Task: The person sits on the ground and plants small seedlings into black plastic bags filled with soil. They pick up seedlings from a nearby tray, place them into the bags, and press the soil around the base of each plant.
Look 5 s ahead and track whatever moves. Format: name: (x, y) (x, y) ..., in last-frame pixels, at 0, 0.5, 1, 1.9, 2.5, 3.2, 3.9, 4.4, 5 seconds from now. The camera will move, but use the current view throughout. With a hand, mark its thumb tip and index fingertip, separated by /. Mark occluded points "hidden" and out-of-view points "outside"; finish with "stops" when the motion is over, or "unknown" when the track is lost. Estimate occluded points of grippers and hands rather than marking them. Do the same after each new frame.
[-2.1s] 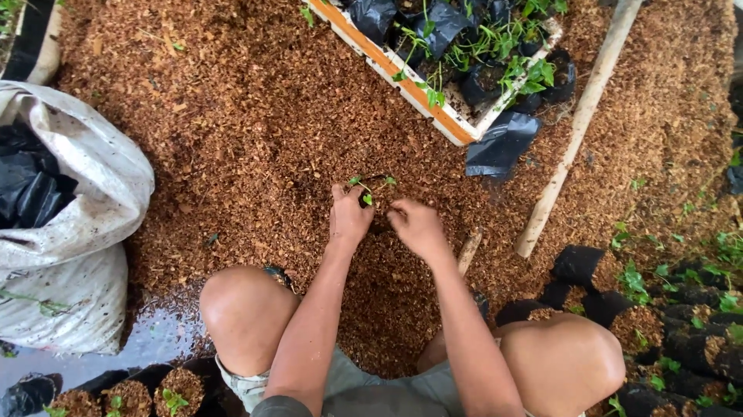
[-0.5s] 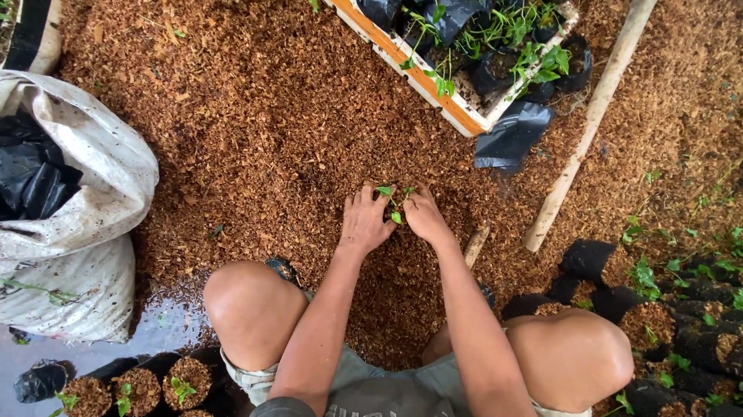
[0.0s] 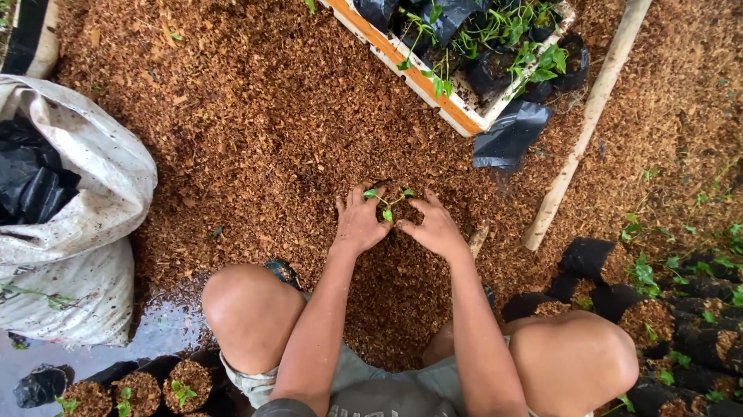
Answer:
left hand: (392, 219)/(383, 190) (377, 220)/(370, 201) (380, 227)/(386, 220) (381, 216)/(384, 191) (376, 215)/(373, 193) (378, 227)/(377, 211) (377, 216)/(373, 207) (389, 204)/(392, 189) (396, 220)/(392, 190)
right hand: (400, 222)/(411, 202) (423, 215)/(419, 208) (410, 232)/(399, 224) (403, 201)/(396, 189) (415, 208)/(413, 203) (422, 219)/(412, 213) (415, 223)/(408, 219) (414, 208)/(410, 196) (405, 221)/(414, 207)

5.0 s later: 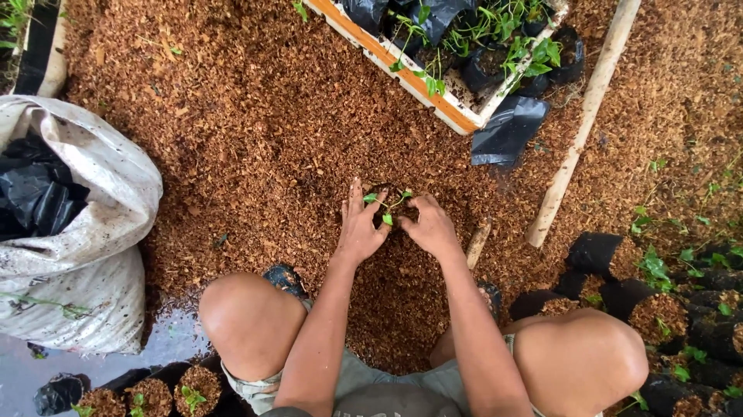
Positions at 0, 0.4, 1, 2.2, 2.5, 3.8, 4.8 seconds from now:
left hand: (390, 220)/(385, 190) (388, 221)/(384, 190) (388, 220)/(386, 193) (401, 217)/(396, 197) (396, 209)/(390, 202) (393, 216)/(391, 207) (381, 223)/(358, 198)
right hand: (399, 220)/(409, 206) (400, 215)/(397, 202) (405, 217)/(402, 205) (405, 249)/(418, 223) (416, 244)/(419, 231) (410, 203)/(399, 191) (418, 186)/(407, 191)

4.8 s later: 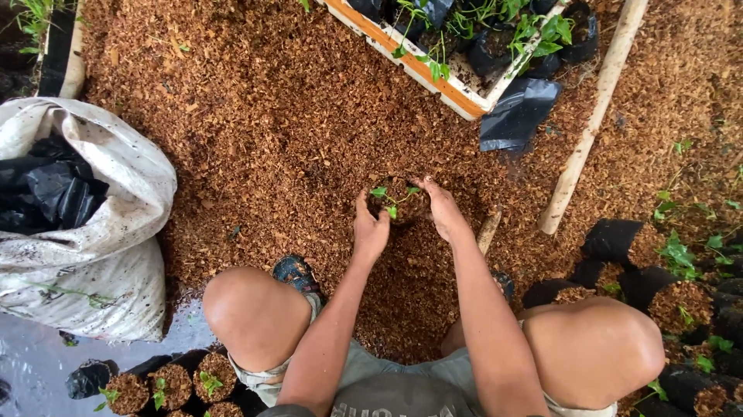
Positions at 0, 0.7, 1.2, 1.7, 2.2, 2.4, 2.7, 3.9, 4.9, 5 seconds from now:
left hand: (388, 215)/(365, 190) (379, 205)/(375, 210) (386, 216)/(378, 214) (381, 210)/(385, 203) (400, 214)/(401, 213) (400, 220)/(404, 215) (396, 227)/(403, 213) (380, 208)/(379, 195) (388, 215)/(384, 220) (387, 214)/(383, 219)
right hand: (426, 178)/(414, 182) (430, 197)/(430, 195) (426, 199)/(424, 207) (429, 198)/(424, 207) (430, 203)/(427, 214) (429, 204)/(427, 215) (425, 207)/(425, 212) (416, 230)/(415, 222) (408, 224)/(403, 209) (404, 231)/(400, 214)

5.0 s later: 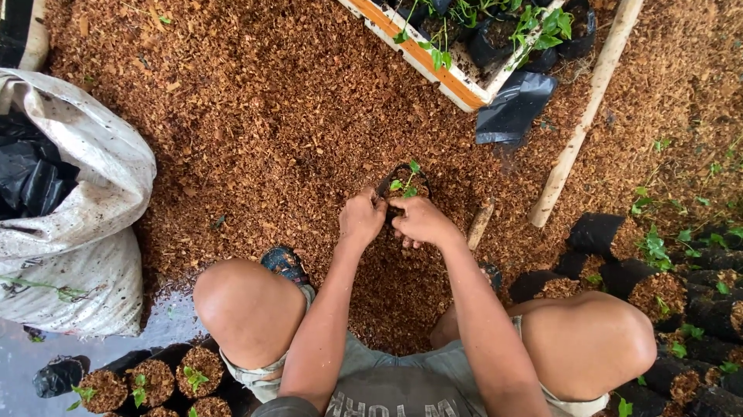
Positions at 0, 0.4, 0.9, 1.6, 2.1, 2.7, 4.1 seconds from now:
left hand: (382, 204)/(378, 209) (381, 202)/(377, 207) (382, 202)/(383, 193) (383, 219)/(392, 210) (398, 220)/(403, 209) (392, 212)/(399, 208) (384, 211)/(389, 204)
right hand: (400, 221)/(395, 204) (392, 232)/(394, 218) (415, 223)/(409, 213) (412, 232)/(416, 220) (451, 193)/(443, 194) (425, 173)/(424, 169) (426, 200)/(435, 199)

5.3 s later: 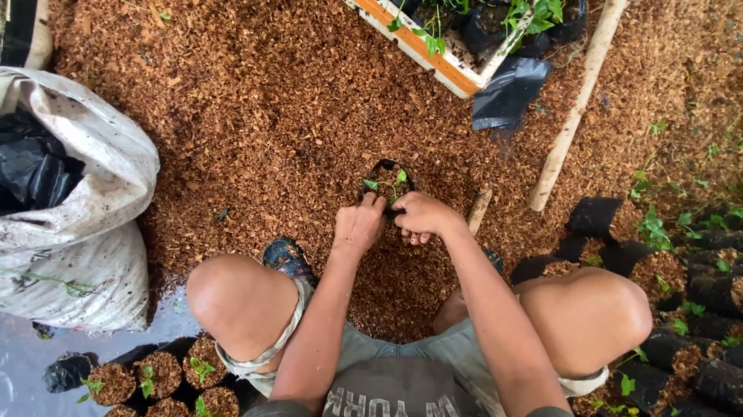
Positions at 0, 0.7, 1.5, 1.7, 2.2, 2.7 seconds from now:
left hand: (379, 216)/(379, 203) (382, 218)/(372, 202) (400, 206)/(403, 196) (398, 219)/(402, 205) (389, 208)/(396, 201) (385, 212)/(395, 205)
right hand: (403, 218)/(400, 209) (398, 175)/(403, 170) (419, 185)/(433, 185) (426, 184)/(431, 185) (420, 197)/(404, 192) (417, 195)/(413, 199)

